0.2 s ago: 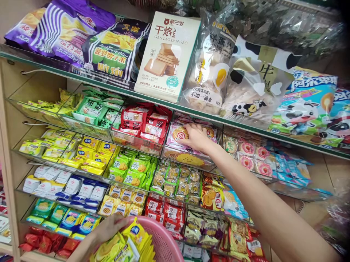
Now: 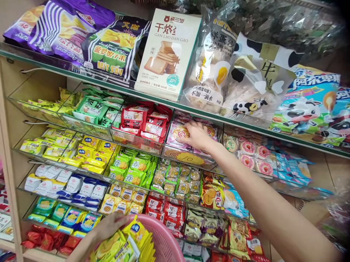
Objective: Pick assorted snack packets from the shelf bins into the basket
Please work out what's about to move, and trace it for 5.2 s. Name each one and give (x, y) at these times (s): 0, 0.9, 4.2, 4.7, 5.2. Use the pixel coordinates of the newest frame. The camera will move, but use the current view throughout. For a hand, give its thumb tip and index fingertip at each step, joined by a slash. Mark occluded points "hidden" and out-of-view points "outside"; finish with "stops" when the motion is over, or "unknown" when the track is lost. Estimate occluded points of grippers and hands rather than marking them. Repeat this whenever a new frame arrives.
pink plastic basket: (139, 246) outside outside (148, 259) (150, 238)
pink round-cracker packet: (181, 135) (191, 146) outside hidden hidden
left hand: (132, 217)/(122, 229) (133, 218)/(124, 229) (142, 224)/(136, 232) (138, 225)/(133, 237) (136, 222)/(131, 235)
right hand: (179, 139)/(183, 129) (190, 155)/(195, 149) unknown

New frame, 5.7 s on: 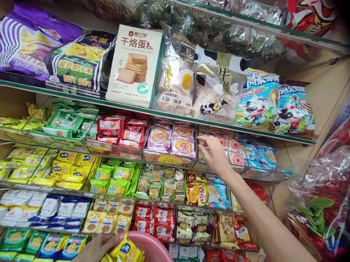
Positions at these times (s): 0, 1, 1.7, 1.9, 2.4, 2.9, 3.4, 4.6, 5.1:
pink plastic basket: (137, 252) (137, 259) outside outside outside outside outside outside outside
pink round-cracker packet: (184, 147) (184, 147) (184, 143) (183, 141) (188, 147) outside outside outside hidden
right hand: (199, 145)/(196, 140) (194, 151)/(195, 153) (192, 140)/(189, 140) (194, 140)/(191, 138) (199, 146)/(197, 145) outside outside outside (176, 178)/(173, 173)

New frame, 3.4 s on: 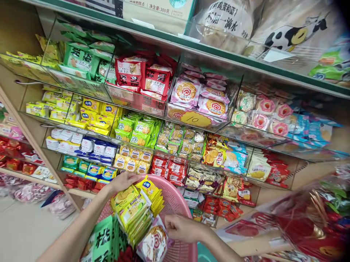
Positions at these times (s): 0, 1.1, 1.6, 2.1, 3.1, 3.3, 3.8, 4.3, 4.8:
pink plastic basket: (150, 226) (152, 221) (154, 194) (153, 202) (151, 221) (149, 226) (147, 224) (148, 222) (155, 206)
pink round-cracker packet: (214, 95) (214, 95) (214, 95) (212, 90) (188, 162) (161, 218) (151, 234) (153, 231) (155, 222)
right hand: (170, 236)/(171, 232) (152, 245)/(156, 222) (203, 134)/(199, 129) (214, 95)/(212, 87) (202, 172)/(194, 161) (173, 225)/(166, 216) (157, 239)/(152, 232) (161, 227)/(159, 212) (156, 239)/(156, 212)

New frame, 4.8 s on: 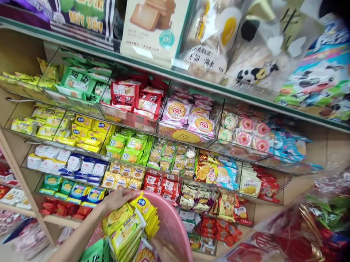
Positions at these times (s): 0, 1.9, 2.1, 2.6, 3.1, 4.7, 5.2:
pink plastic basket: (145, 233) (143, 219) (141, 235) (138, 256) (138, 256) (141, 261) (144, 252)
pink round-cracker packet: (145, 254) hidden (144, 256) outside hidden hidden hidden
pink round-cracker packet: (176, 111) (178, 108) (184, 105) (160, 225) hidden outside outside
right hand: outside/(146, 241) (180, 109)/(184, 105) (184, 109)/(190, 105) (163, 227)/(164, 214) unknown

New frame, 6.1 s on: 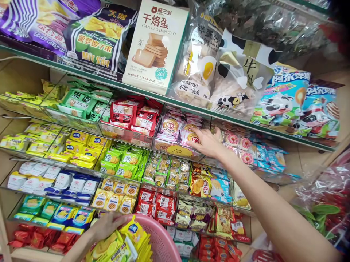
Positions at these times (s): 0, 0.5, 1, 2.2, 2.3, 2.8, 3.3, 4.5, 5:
pink plastic basket: (138, 245) (136, 251) outside outside outside outside outside (140, 240) hidden
pink round-cracker packet: (192, 139) (197, 140) (176, 177) outside outside outside outside hidden hidden
left hand: (129, 217)/(123, 229) (130, 215)/(123, 228) (133, 217)/(125, 229) (134, 217)/(125, 230) (135, 216)/(125, 230) (138, 217)/(130, 228) (139, 217)/(132, 227) (133, 216)/(124, 229) unknown
right hand: (188, 141)/(191, 129) (194, 142)/(200, 137) (179, 188)/(181, 180) outside outside outside outside (199, 140)/(190, 127) (195, 144)/(180, 126)

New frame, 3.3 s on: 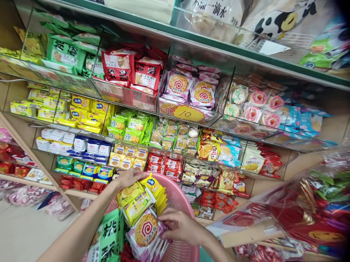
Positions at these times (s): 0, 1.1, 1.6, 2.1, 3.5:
pink plastic basket: (149, 224) (151, 190) hidden hidden (147, 221)
pink round-cracker packet: (203, 95) (203, 95) (203, 95) (202, 88) (138, 238)
right hand: (162, 244)/(156, 220) (212, 98)/(202, 82) (205, 105)/(188, 84) (207, 102)/(193, 73) (142, 244)/(131, 233)

